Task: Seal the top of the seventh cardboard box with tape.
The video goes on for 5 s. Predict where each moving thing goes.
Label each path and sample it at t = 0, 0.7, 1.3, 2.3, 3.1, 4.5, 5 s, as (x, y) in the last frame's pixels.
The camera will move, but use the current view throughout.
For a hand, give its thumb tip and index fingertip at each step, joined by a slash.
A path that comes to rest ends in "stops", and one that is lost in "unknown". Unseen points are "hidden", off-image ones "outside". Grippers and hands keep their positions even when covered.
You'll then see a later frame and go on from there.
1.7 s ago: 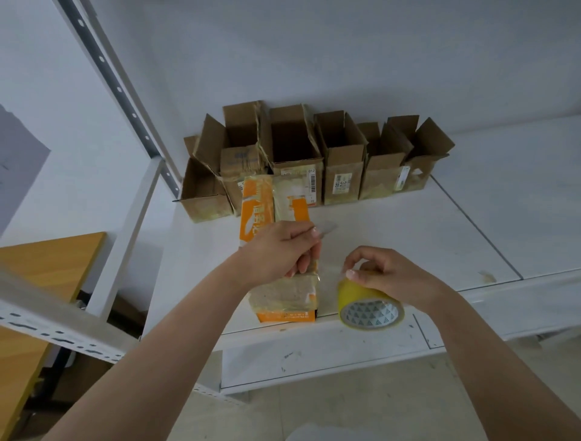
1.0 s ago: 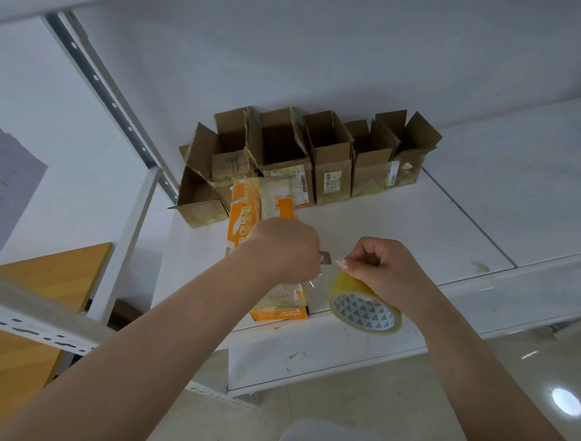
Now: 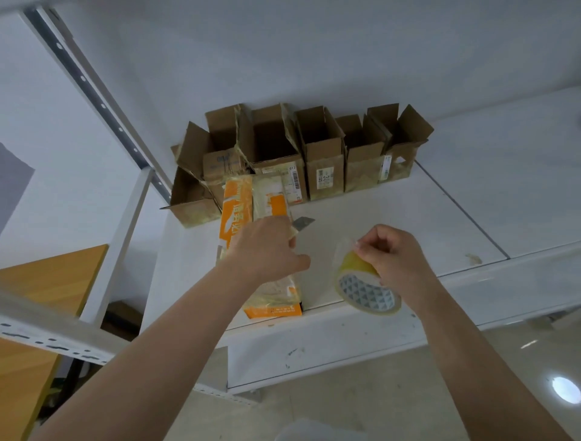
orange and brown cardboard box: (261, 246) (261, 246) (261, 246) (261, 246) (243, 249) (243, 261) (239, 265)
yellowish packing tape roll: (368, 285) (354, 248) (332, 225) (362, 255) (304, 267) stops
yellow utility knife: (295, 229) (271, 213) (291, 218) (203, 300) (164, 321) stops
left hand: (308, 250)/(287, 241) (308, 211)/(301, 219) (332, 216)/(331, 233) (195, 314)/(198, 299) (241, 280)/(238, 248) (200, 235)/(211, 218) (182, 229)/(205, 211)
right hand: (349, 240)/(355, 247) (342, 206)/(349, 217) (341, 183)/(349, 151) (352, 266)/(353, 253) (254, 279)/(265, 228) (271, 232)/(298, 236) (310, 206)/(287, 224)

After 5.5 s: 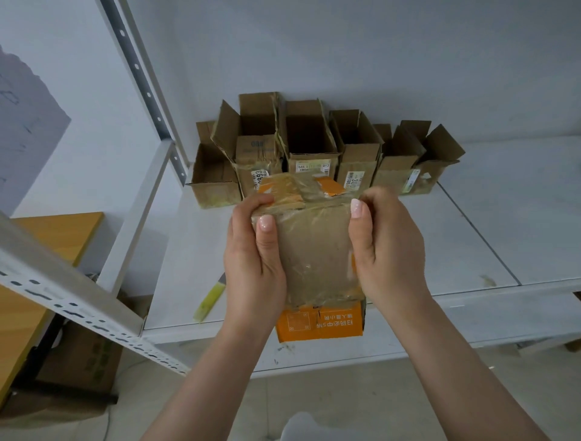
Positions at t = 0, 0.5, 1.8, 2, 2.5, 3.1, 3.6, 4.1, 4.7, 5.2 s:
orange and brown cardboard box: (313, 255) (307, 232) (301, 243) (303, 245) (300, 240) (321, 213) (321, 211) (374, 194) (570, 195) (521, 193)
left hand: (259, 213)/(271, 197) (283, 220)/(284, 198) (285, 269)/(286, 241) (315, 249)/(294, 210) (349, 259)/(311, 203) (249, 198)/(267, 186) (264, 190)/(275, 201) (318, 167)/(306, 200) (534, 166)/(534, 193) (523, 160)/(508, 186)
right hand: (357, 196)/(355, 212) (355, 214)/(343, 193) (329, 262)/(323, 234) (369, 237)/(362, 219) (365, 262)/(354, 253) (356, 262)/(351, 263) (376, 204)/(387, 177) (441, 179)/(460, 157) outside (577, 192)/(575, 187)

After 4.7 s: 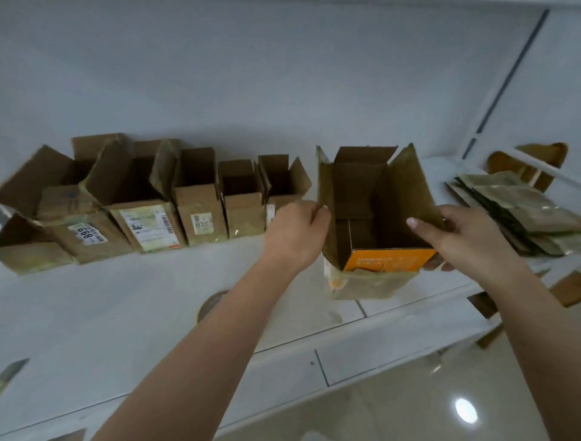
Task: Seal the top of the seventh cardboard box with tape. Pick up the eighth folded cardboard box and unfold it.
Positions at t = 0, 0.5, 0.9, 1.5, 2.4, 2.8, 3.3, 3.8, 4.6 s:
orange and brown cardboard box: (374, 225) (368, 219) (344, 199) (323, 177) stops
brown cardboard box with white label: (513, 198) (513, 198) (513, 198) (513, 198) (513, 198) (513, 198) (513, 198) outside (576, 155)
left hand: (322, 203)/(321, 232) (346, 191)/(337, 217) (300, 185)/(294, 197) (275, 197)/(280, 195) (335, 185)/(332, 186) (436, 194)/(434, 190) (557, 227)/(541, 212) (543, 231)/(524, 211) (518, 163)/(518, 160)
right hand: (405, 217)/(412, 227) (401, 216)/(398, 212) (385, 185)/(382, 184) (339, 174)/(344, 173) (380, 189)/(382, 170) (464, 209)/(461, 194) outside (569, 244)/(563, 236) (554, 197)/(548, 206)

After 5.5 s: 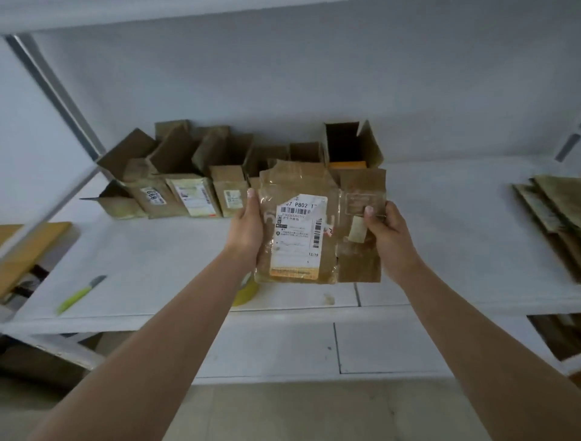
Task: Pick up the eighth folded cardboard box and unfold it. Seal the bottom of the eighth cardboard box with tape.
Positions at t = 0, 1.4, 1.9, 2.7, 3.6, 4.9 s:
yellowish packing tape roll: (245, 291) (245, 291) (245, 291) (245, 291) (168, 206) (101, 208)
brown cardboard box with white label: (320, 223) (146, 228) (140, 242) (126, 241) (116, 243) (68, 235)
left hand: (251, 189)/(272, 206) (111, 194)/(136, 198) (125, 219)/(123, 203) (126, 224)/(120, 211) (127, 221)/(116, 215) (93, 184)/(125, 194)
right hand: (364, 208)/(360, 207) (177, 190)/(152, 199) (167, 219)/(159, 207) (187, 211)/(184, 209) (153, 196)/(163, 198) (70, 188)/(115, 208)

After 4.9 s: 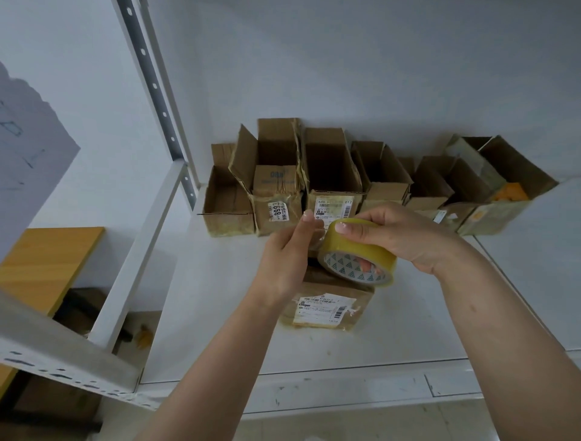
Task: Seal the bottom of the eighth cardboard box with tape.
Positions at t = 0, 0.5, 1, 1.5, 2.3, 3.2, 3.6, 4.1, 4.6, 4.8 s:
yellowish packing tape roll: (358, 253) (349, 243) (356, 244) (342, 246) (343, 245) (431, 276) (423, 289) (420, 291) (415, 289) (412, 292)
brown cardboard box with white label: (327, 298) (327, 298) (327, 298) (327, 298) (327, 298) (335, 288) (336, 289) (339, 288) (337, 286) (329, 287)
left hand: (309, 212)/(328, 222) (283, 220)/(304, 229) (266, 222)/(290, 224) (268, 251)/(282, 248) (316, 263)/(290, 218) (339, 306)/(326, 245) (340, 304)/(327, 247) (359, 308)/(350, 251) (382, 306)/(359, 251) (389, 306)/(378, 239)
right hand: (338, 227)/(332, 244) (343, 227)/(338, 228) (342, 219)/(330, 223) (329, 227)/(319, 224) (335, 226)/(323, 220) (374, 250)/(420, 260) (370, 260)/(422, 265) (362, 261)/(408, 264) (373, 244)/(410, 271) (380, 259)/(392, 277)

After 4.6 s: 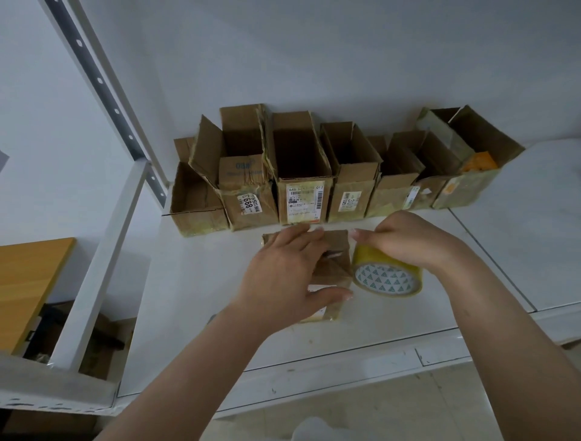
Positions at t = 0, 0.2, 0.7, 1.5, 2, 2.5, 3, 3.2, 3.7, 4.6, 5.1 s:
yellowish packing tape roll: (388, 270) (385, 273) (376, 289) (347, 283) (344, 284) (348, 306) (366, 297) (369, 303) (356, 313) (380, 296) (382, 293)
yellow utility knife: hidden (219, 335) (219, 335) (207, 334) (330, 209) (330, 212) (349, 249) (348, 255) (343, 227) (317, 254) (327, 237)
brown cardboard box with white label: (310, 275) (304, 276) (303, 277) (281, 265) (279, 267) (279, 266) (286, 266) stops
left hand: (353, 291)/(329, 237) (363, 290)/(348, 223) (360, 295)/(354, 222) (212, 330)/(186, 340) (323, 205)/(326, 239) (319, 211)/(320, 241) (331, 238)/(320, 261) (336, 242)/(319, 249) (322, 226)/(315, 248) (315, 287)/(322, 236) (369, 231)/(336, 233)
right hand: (344, 228)/(383, 252) (352, 243)/(366, 260) (348, 254)/(360, 275) (322, 251)/(334, 272) (330, 260)/(330, 269) (320, 271)/(329, 266) (348, 260)/(351, 267) (347, 261)/(353, 269) (340, 267)/(347, 278) (364, 248)/(371, 261) (357, 241)/(363, 252)

